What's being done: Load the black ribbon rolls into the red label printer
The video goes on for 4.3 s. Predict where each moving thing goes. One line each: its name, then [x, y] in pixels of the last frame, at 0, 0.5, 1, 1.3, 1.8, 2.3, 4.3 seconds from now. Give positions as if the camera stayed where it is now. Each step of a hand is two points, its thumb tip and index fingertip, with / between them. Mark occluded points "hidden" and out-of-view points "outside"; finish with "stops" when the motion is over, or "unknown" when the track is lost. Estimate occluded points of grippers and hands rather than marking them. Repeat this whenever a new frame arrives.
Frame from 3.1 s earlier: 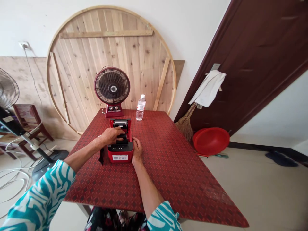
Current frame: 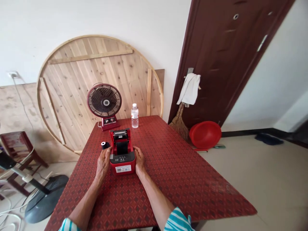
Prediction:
right hand: [135, 150]/[132, 147] [135, 150]/[133, 148] [136, 150]/[132, 147] [136, 150]/[133, 147] [136, 150]/[133, 147] [136, 150]/[133, 147] [135, 138]/[130, 139]

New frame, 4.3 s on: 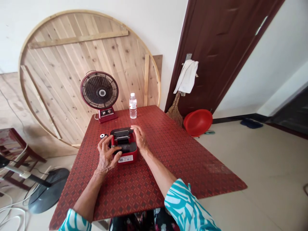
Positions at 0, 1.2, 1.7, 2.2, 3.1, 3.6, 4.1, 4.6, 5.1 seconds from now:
black ribbon roll: [124, 141] [124, 141] [124, 141] [124, 141] [126, 141] [115, 134] [103, 148] [106, 149] [106, 149]
black ribbon roll: [103, 137] [103, 137] [103, 137] [103, 137] [103, 137] [103, 137] [103, 137] [106, 138] [111, 134]
left hand: [122, 153]/[120, 149] [113, 146]/[111, 140] [114, 147]/[112, 141] [112, 146]/[111, 140] [123, 142]/[127, 141] [110, 133]/[106, 129] [101, 147]/[97, 145] [105, 139]/[102, 137] [109, 134]/[108, 127]
right hand: [135, 128]/[131, 130] [138, 138]/[133, 135] [137, 138]/[133, 136] [137, 137]/[132, 135] [137, 137]/[132, 136] [137, 137]/[132, 136] stops

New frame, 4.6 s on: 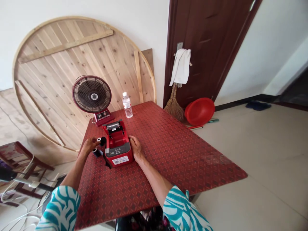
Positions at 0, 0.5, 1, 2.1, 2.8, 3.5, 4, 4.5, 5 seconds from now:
black ribbon roll: [102, 141] [102, 138] [118, 139] [117, 144] stops
left hand: [102, 142]/[99, 141] [100, 138]/[101, 131] [119, 142]/[122, 141] [102, 127]/[103, 123] [100, 130]/[103, 125] [105, 149]/[111, 147] [101, 148]/[102, 142] [108, 150]/[107, 143] [108, 152]/[109, 147]
right hand: [131, 139]/[127, 137] [131, 139]/[127, 137] [130, 139]/[126, 137] [132, 138]/[128, 136] [126, 139]/[119, 135] [131, 138]/[125, 135] [133, 138]/[130, 135] [133, 139]/[129, 137] [133, 140]/[129, 138]

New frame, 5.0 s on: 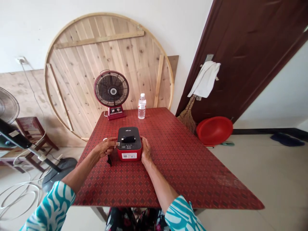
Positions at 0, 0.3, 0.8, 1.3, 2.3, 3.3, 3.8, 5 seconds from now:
black ribbon roll: [106, 141] [106, 141] [106, 141] [106, 141] [106, 141] [106, 141] [106, 141] [128, 136]
black ribbon roll: [129, 139] [129, 139] [129, 139] [129, 139] [129, 138] [113, 135] stops
left hand: [119, 145]/[119, 140] [119, 145]/[118, 141] [119, 145]/[118, 139] [122, 134]/[123, 134] [128, 140]/[132, 140] [113, 136]/[112, 131] [104, 144]/[104, 138] [125, 137]/[129, 135]

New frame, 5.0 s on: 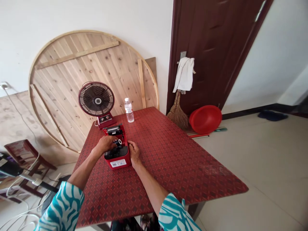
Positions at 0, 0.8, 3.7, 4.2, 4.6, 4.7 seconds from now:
black ribbon roll: [117, 142] [118, 147] [117, 150] stops
left hand: [115, 145]/[119, 141] [112, 148]/[116, 148] [109, 152]/[109, 146] stops

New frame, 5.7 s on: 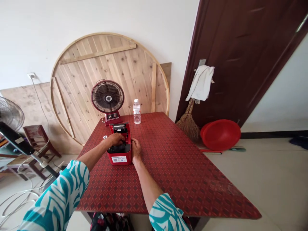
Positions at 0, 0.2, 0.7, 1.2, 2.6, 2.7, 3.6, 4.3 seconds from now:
black ribbon roll: [120, 144] [120, 143] [116, 132] [99, 150] [104, 153] [104, 153] [104, 153] hidden
black ribbon roll: [106, 138] [106, 138] [106, 138] [106, 138] [121, 141] [120, 141] [119, 143] hidden

